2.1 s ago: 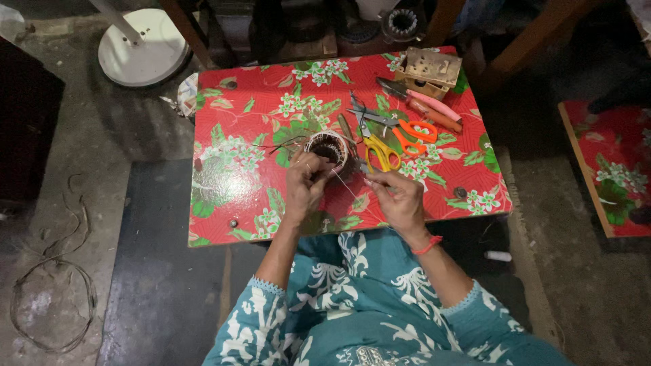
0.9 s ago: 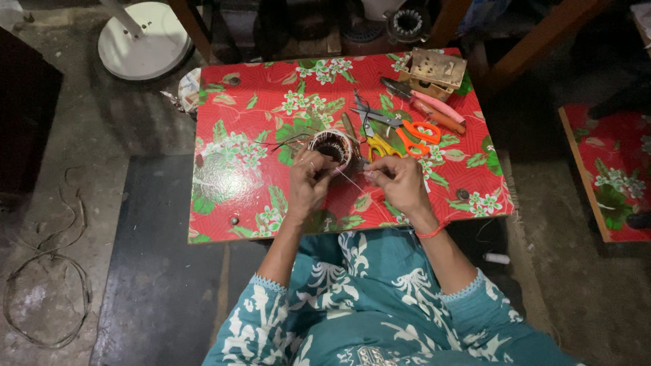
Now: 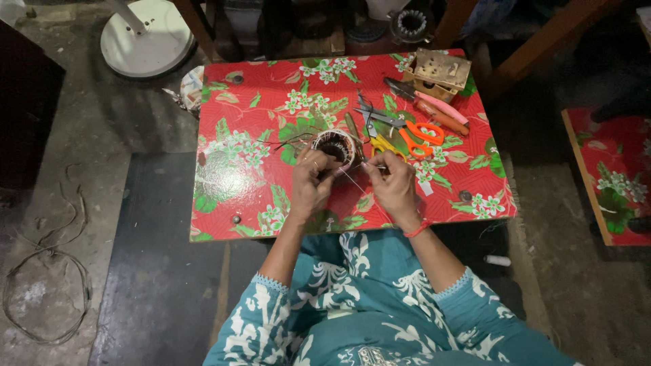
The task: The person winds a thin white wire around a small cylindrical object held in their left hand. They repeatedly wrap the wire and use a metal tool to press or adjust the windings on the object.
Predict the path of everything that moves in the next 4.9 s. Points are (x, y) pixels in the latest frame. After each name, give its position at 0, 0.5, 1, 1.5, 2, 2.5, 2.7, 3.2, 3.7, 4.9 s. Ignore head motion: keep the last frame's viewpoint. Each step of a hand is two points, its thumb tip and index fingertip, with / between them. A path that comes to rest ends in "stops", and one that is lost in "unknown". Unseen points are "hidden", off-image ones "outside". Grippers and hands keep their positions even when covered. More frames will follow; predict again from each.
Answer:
right hand: (366, 163)/(371, 165) (358, 173)/(366, 175) (350, 174)/(354, 167) (354, 172)/(330, 157) (350, 175)/(336, 170) (367, 152)/(366, 140) (357, 178)/(362, 166) (357, 188)/(370, 173) (358, 181)/(362, 175) (363, 173)/(365, 169)

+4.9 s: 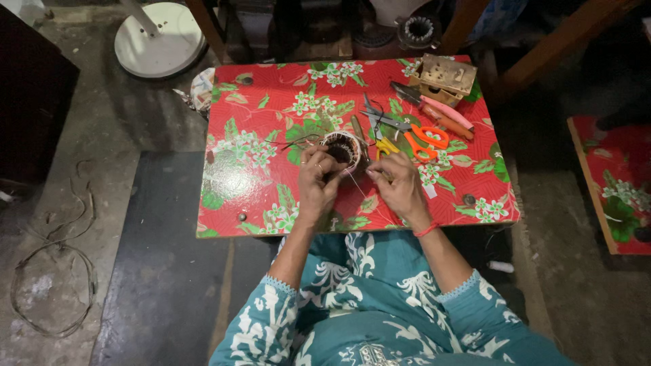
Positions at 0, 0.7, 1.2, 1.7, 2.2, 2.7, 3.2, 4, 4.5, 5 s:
right hand: (371, 174)/(372, 170) (370, 181)/(374, 180) (367, 176)/(374, 179) (360, 179)/(369, 186) (358, 178)/(365, 185) (354, 182)/(358, 181) (359, 179)/(360, 175) (359, 173)/(356, 150) (357, 177)/(337, 167) (345, 159)/(337, 154)

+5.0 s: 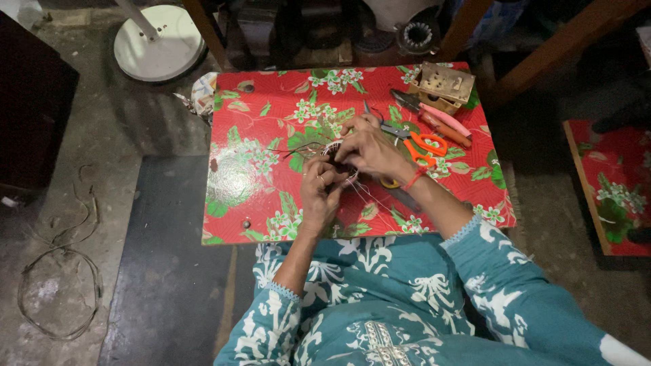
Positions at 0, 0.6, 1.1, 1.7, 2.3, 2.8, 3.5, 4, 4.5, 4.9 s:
thin white wire: (362, 192) (362, 184) (364, 181) (357, 182) (360, 183) (364, 184) (374, 175) (365, 179) (366, 168) (364, 170)
right hand: (347, 165)/(340, 160) (403, 92)/(417, 73) (390, 158)/(395, 159) (365, 179)/(371, 178) (371, 188)/(365, 180) (376, 201)/(366, 182) (530, 171)/(520, 168) (380, 191)/(392, 162) (383, 163)/(380, 176) (381, 144)/(372, 155)

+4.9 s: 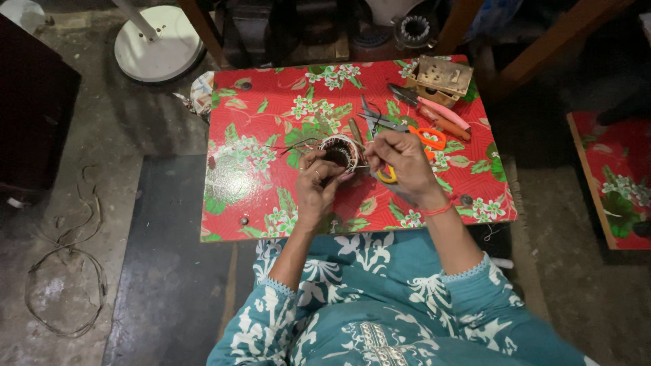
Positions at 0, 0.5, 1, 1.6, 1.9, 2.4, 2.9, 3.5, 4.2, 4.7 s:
thin white wire: (359, 168) (353, 171) (357, 167) (353, 171) (354, 182) (352, 179) (349, 180) (356, 183) (347, 178) (353, 195)
right hand: (375, 140)/(367, 152) (359, 172)/(361, 168) (358, 171)/(359, 166) (358, 177)/(362, 171) (361, 191)/(372, 190) (358, 181)/(375, 184) (356, 181)/(366, 178) (361, 190)/(375, 198) (340, 178)/(354, 179) (348, 234)/(355, 231)

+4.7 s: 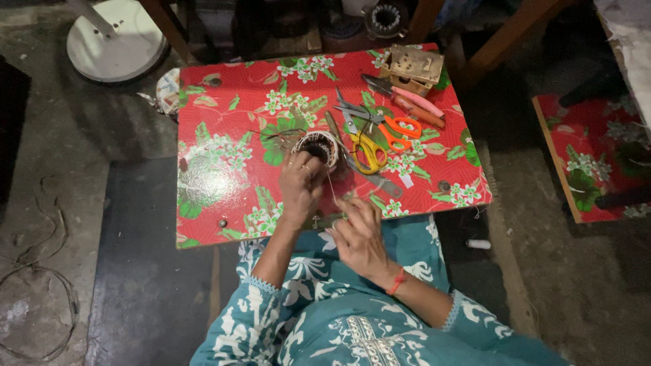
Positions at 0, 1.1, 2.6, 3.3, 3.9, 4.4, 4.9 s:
thin white wire: (332, 189) (336, 182) (331, 174) (352, 195) stops
right hand: (329, 229)/(336, 225) (392, 183)/(396, 183) (337, 174)/(342, 170) (334, 167)/(318, 152) (326, 166)/(317, 165) (318, 164)/(318, 161) (315, 162)/(321, 165)

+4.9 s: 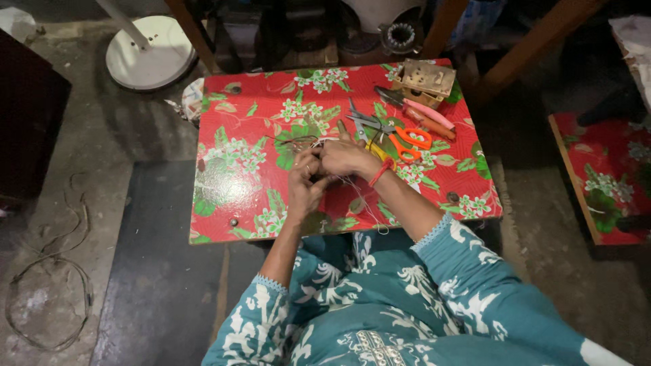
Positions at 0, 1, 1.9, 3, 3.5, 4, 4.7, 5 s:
thin white wire: (360, 197) (360, 195) (355, 194) (343, 184) (337, 184) (347, 190) (355, 183) (361, 177)
left hand: (335, 178)/(319, 177) (336, 177)/(325, 176) (340, 177)/(333, 172) stops
right hand: (327, 169)/(332, 172) (327, 172)/(334, 174) (335, 154)/(336, 163) (352, 149)/(353, 148) (350, 176)/(350, 174) (357, 190)/(358, 177) (378, 192)/(372, 179) (417, 186)/(411, 175)

